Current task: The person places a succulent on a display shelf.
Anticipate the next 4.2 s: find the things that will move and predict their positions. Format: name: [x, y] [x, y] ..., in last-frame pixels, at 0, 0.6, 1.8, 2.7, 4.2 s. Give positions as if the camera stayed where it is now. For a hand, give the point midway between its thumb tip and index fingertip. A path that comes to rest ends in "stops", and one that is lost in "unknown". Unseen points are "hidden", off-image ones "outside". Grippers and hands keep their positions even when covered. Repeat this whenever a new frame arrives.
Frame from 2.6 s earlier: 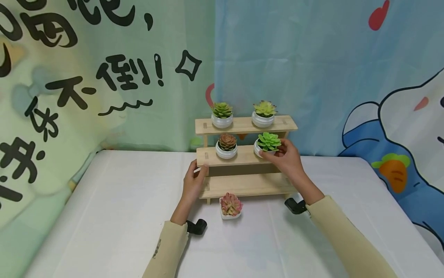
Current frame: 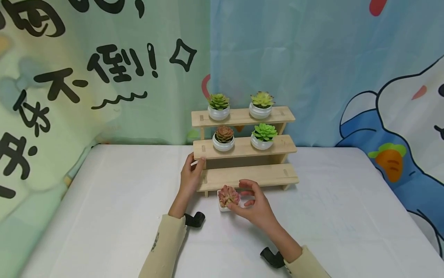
pink succulent in square white pot: [228, 198] [230, 198] [229, 199] [238, 190] [247, 170]
right hand: [248, 188] [240, 194] [242, 193] [251, 185] [261, 167]

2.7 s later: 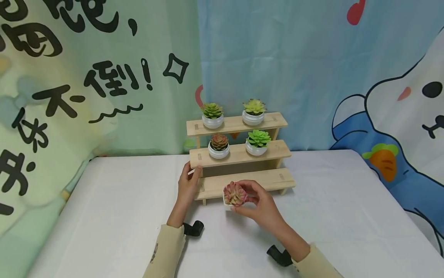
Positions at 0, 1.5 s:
pink succulent in square white pot: [235, 196] [244, 175]
right hand: [247, 191] [257, 172]

